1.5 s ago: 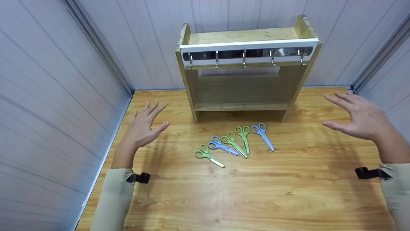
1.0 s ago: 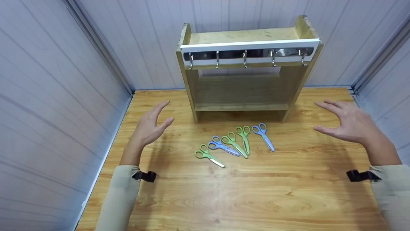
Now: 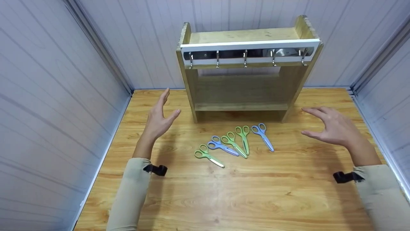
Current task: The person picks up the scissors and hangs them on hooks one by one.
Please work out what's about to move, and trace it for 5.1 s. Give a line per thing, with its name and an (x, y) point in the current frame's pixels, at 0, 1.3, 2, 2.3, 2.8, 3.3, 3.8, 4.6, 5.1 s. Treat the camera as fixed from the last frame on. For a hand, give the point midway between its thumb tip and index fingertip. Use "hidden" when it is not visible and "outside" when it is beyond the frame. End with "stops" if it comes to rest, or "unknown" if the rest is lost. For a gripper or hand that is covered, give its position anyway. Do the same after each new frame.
left hand: (173, 97) (180, 88) (184, 85) stops
right hand: (301, 121) (283, 125) (275, 127) (272, 129) (269, 133) (265, 136) stops

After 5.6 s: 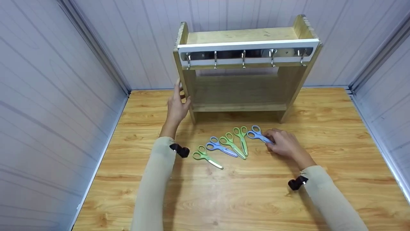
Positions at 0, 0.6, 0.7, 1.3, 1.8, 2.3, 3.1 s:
light blue scissors: (259, 136) (259, 137) (259, 136) (259, 137) (261, 135) (263, 130) (264, 124)
right hand: (263, 139) (264, 140) (264, 140) (264, 140) (266, 138) (268, 133) (269, 127)

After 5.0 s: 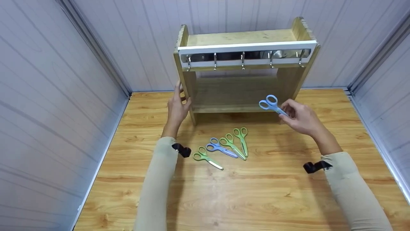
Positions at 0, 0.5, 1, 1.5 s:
light blue scissors: (274, 107) (277, 101) (280, 96) (288, 91)
right hand: (278, 112) (281, 107) (283, 103) (291, 98)

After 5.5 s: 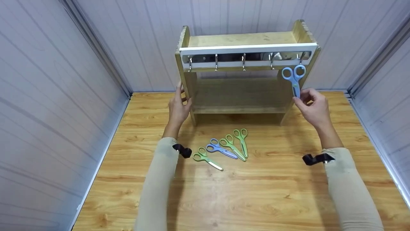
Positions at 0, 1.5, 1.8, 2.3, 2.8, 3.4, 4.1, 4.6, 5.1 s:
right hand: (295, 96) (293, 98) (292, 100) (289, 104) (288, 106) (279, 112) (272, 116) (266, 120) (261, 121)

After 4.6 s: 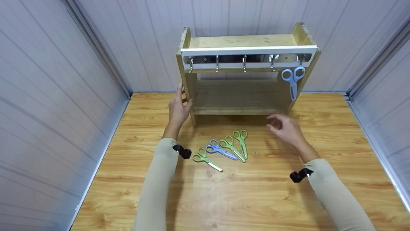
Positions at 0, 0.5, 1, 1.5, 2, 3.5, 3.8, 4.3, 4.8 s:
right hand: (265, 121) (260, 123) (256, 124) (253, 126) (249, 130) (242, 140) (241, 143) stops

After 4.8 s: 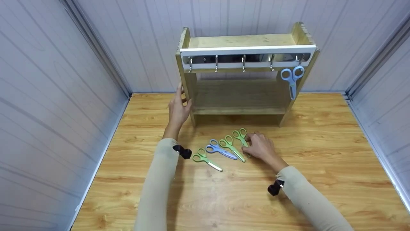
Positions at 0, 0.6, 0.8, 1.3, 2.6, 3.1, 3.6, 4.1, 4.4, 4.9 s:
green scissors: (243, 140) (244, 138) (244, 138) (244, 137) (243, 138) (245, 137) (247, 135) (248, 133) (248, 132) (248, 128)
right hand: (242, 144) (246, 141) (246, 141) (246, 141) (247, 143) (247, 142) (249, 139) (249, 137) (250, 136) (252, 132)

